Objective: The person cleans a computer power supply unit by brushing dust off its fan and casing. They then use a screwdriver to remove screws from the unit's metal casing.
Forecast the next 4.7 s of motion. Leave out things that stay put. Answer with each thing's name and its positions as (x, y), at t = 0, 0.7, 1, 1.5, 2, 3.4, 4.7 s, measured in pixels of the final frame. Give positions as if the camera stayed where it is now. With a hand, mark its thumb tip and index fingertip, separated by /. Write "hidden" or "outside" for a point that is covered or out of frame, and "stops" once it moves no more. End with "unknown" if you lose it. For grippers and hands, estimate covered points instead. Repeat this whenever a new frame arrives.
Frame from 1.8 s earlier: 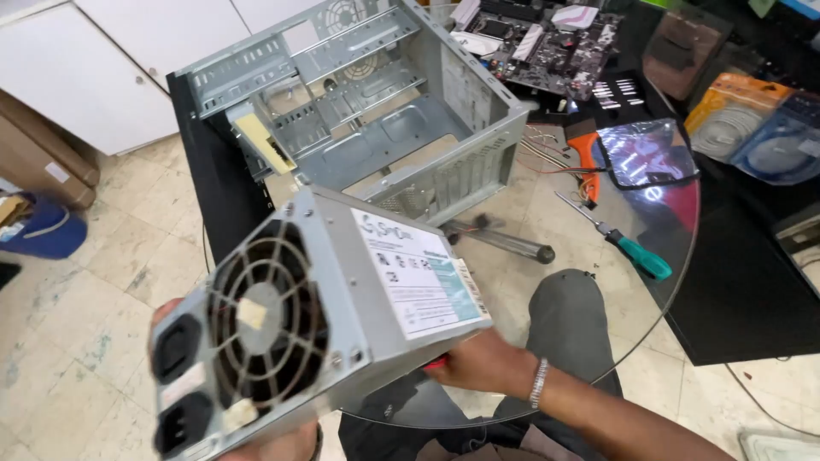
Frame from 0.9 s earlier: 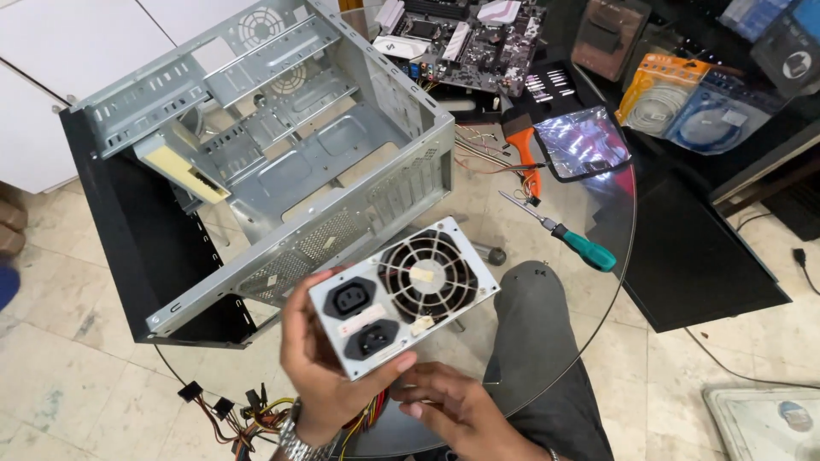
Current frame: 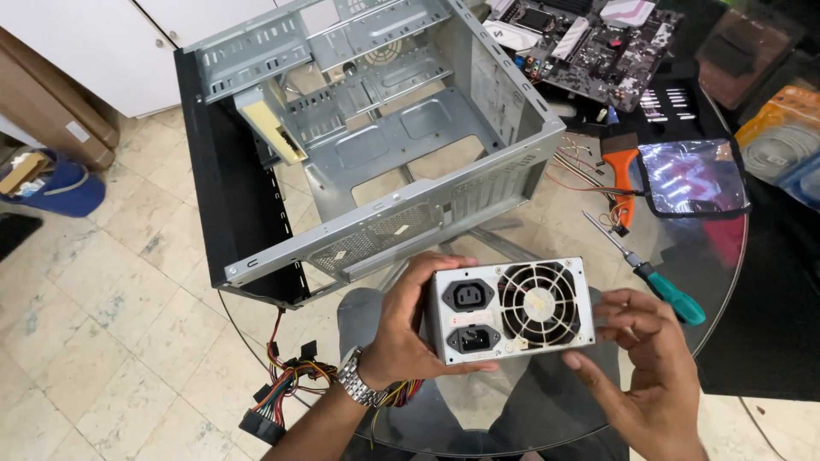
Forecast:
grey power supply unit with cables: (510, 311) (511, 360) (517, 370) (510, 359) (511, 341) (495, 343) (485, 349)
orange-handled brush: (621, 166) (621, 166) (621, 166) (621, 166) (621, 166) (737, 124) (501, 294)
left hand: (493, 369)/(459, 265) (431, 355)/(409, 298) (433, 356)/(424, 321) (399, 320)/(418, 295) (477, 421)/(452, 309) (507, 424)/(427, 302) (514, 420)/(414, 316)
right hand: (570, 361)/(605, 313) (558, 425)/(588, 354) (559, 439)/(603, 383) (560, 410)/(561, 371) (576, 371)/(550, 331) (684, 148)/(680, 134) (461, 333)/(458, 308)

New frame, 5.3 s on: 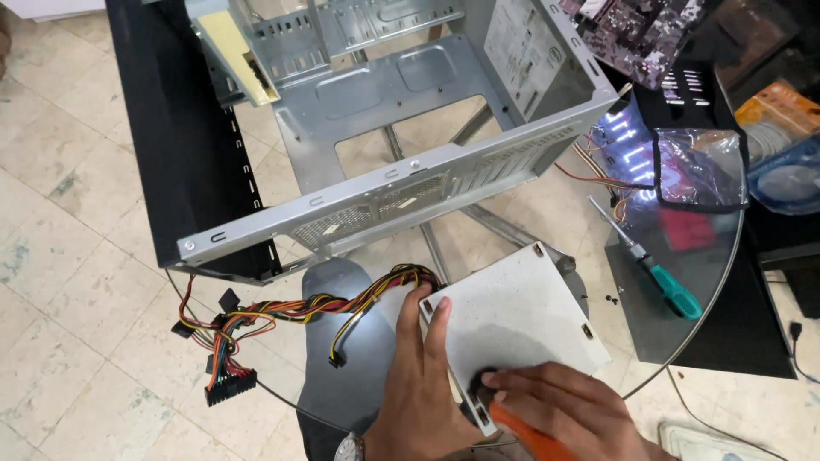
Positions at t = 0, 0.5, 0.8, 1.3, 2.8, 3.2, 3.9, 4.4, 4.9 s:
grey power supply unit with cables: (515, 330) (517, 318) (500, 312) (521, 315) (527, 321) (521, 319) (549, 331) (535, 311) (547, 289)
orange-handled brush: (519, 426) (508, 393) (548, 364) (519, 363) (527, 436) (726, 362) (722, 382) (667, 292) (554, 398)
left hand: (510, 391)/(447, 302) (536, 413)/(449, 299) (515, 381)/(419, 294) (510, 382)/(424, 306) (526, 407)/(437, 303) (535, 421)/(510, 349) (570, 440)/(516, 311) (546, 410)/(452, 252) (523, 353)/(500, 289)
right hand: (522, 400)/(510, 377) (527, 375)/(530, 358) (513, 328)/(513, 305) (529, 330)/(490, 305) (533, 398)/(526, 392) (657, 344)/(652, 345) (689, 359)/(672, 331) (616, 267)/(624, 236) (548, 368)/(544, 331)

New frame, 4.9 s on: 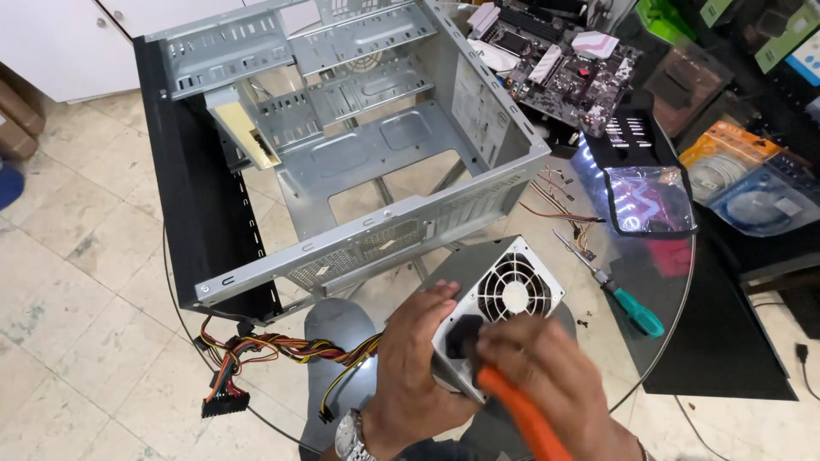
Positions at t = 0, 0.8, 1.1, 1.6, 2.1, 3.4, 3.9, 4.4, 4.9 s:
grey power supply unit with cables: (493, 305) (498, 313) (494, 315) (495, 316) (498, 316) (494, 314) (493, 325) (495, 326) (490, 334)
orange-handled brush: (510, 400) (510, 420) (531, 426) (561, 418) (507, 428) (550, 428) (542, 414) (544, 414) (635, 381)
left hand: (481, 361)/(454, 306) (486, 374)/(461, 318) (495, 374)/(459, 312) (499, 373)/(451, 304) (478, 379)/(458, 311) (505, 377)/(454, 304) (493, 381)/(471, 335) (473, 377)/(480, 348) (501, 382)/(473, 331)
right hand: (495, 369)/(490, 338) (507, 385)/(497, 362) (553, 390)/(530, 366) (559, 382)/(545, 362) (493, 398)/(479, 372) (559, 409)/(538, 386) (544, 372)/(532, 355) (545, 390)/(532, 365) (567, 348)/(566, 323)

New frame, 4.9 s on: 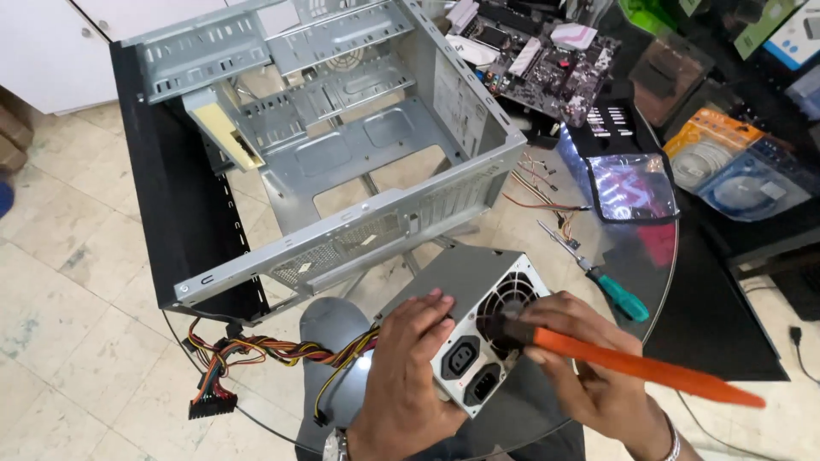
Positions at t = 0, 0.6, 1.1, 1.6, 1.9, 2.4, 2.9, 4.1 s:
grey power supply unit with cables: (468, 320) (462, 285) (449, 287) (453, 291) (461, 291) (472, 296) (467, 315) (482, 303)
orange-handled brush: (609, 359) (559, 379) (560, 351) (537, 412) (529, 424) (523, 427) (476, 447) (635, 415)
left hand: (481, 367)/(448, 317) (491, 349)/(418, 269) (462, 335)/(393, 272) (445, 337)/(378, 274) (456, 346)/(389, 275) (462, 345)/(400, 274) (430, 325)/(389, 269) (398, 269)/(441, 258)
right hand: (542, 330)/(541, 305) (501, 345)/(509, 330) (508, 334)/(512, 321) (502, 375)/(499, 355) (461, 419)/(460, 396) (518, 390)/(507, 379) (494, 425)/(494, 388) (560, 376)/(572, 362)

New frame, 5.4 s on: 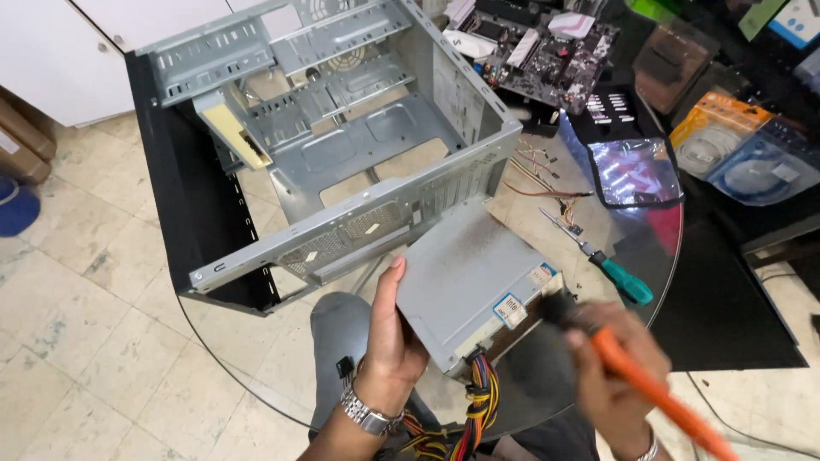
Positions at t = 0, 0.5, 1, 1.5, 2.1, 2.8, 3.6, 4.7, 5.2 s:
grey power supply unit with cables: (477, 284) (470, 286) (461, 284) (454, 281) (450, 304) (447, 300) (444, 309) (434, 308) (434, 304)
orange-handled brush: (628, 369) (619, 363) (586, 379) (580, 399) (622, 179) (620, 194) stops
green-handled screwdriver: (620, 277) (620, 277) (620, 277) (620, 277) (620, 277) (620, 277) (620, 277) (616, 270) (638, 299)
metal screwdriver shaft bit: (560, 225) (560, 225) (560, 225) (560, 225) (560, 225) (560, 225) (560, 225) (561, 221) (573, 237)
left hand: (399, 259)/(432, 251) (392, 261)/(426, 252) (385, 264)/(414, 257) (378, 260)/(410, 251) (398, 256)/(422, 262) (405, 244)/(428, 278) (398, 255)/(404, 255) (429, 431)/(364, 316) (464, 369)/(453, 346)
right hand: (565, 340)/(570, 327) (555, 335)/(562, 321) (531, 351)/(537, 337) (519, 380)/(514, 364) (613, 189)/(620, 186) (519, 369)/(509, 241) (490, 372)/(480, 265) (614, 283)/(628, 264) (634, 310)/(641, 296)

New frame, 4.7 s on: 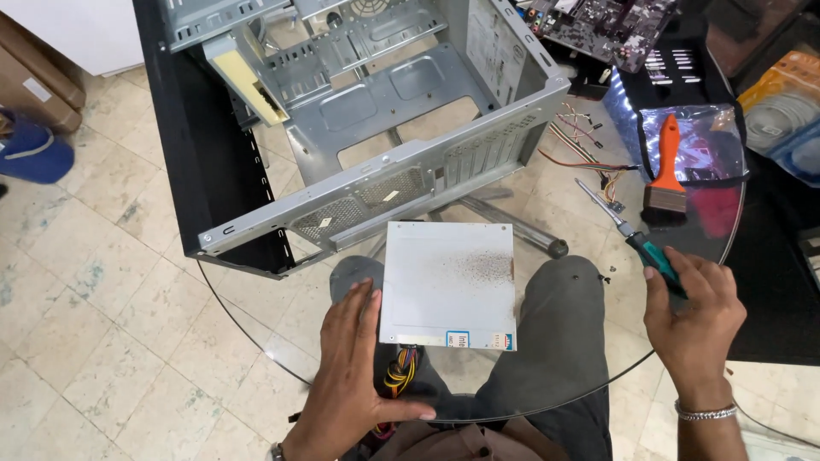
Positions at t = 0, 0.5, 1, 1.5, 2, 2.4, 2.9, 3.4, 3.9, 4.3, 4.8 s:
green-handled screwdriver: (653, 257) (677, 293) (636, 370) (578, 404) (571, 419) (617, 404) (645, 238) (652, 216) (739, 60) outside outside
metal screwdriver shaft bit: (596, 200) (609, 219) (540, 346) (512, 383) (516, 400) (543, 386) (598, 221) stops
black tool pouch with clear flap: (684, 110) (684, 110) (684, 110) (684, 110) (684, 110) (684, 110) (684, 110) (684, 110) (687, 109) (730, 96) (796, 43)
left hand: (435, 411)/(374, 291) (477, 357)/(466, 332) (529, 371)/(514, 321) (532, 382)/(531, 358) (534, 402)/(530, 385) (544, 385)/(542, 374) (485, 338)/(492, 318) (458, 314)/(462, 303) (454, 321)/(457, 306) (452, 323)/(461, 309) (447, 345)/(459, 332)
right hand: (649, 271)/(668, 252) (670, 304)/(680, 289) (646, 379)/(630, 351) (557, 416)/(532, 386) (555, 426)/(539, 394) (571, 407)/(563, 378) (620, 235)/(630, 230) (628, 208)/(641, 209) (719, 70)/(756, 86) (798, 40)/(801, 48) outside

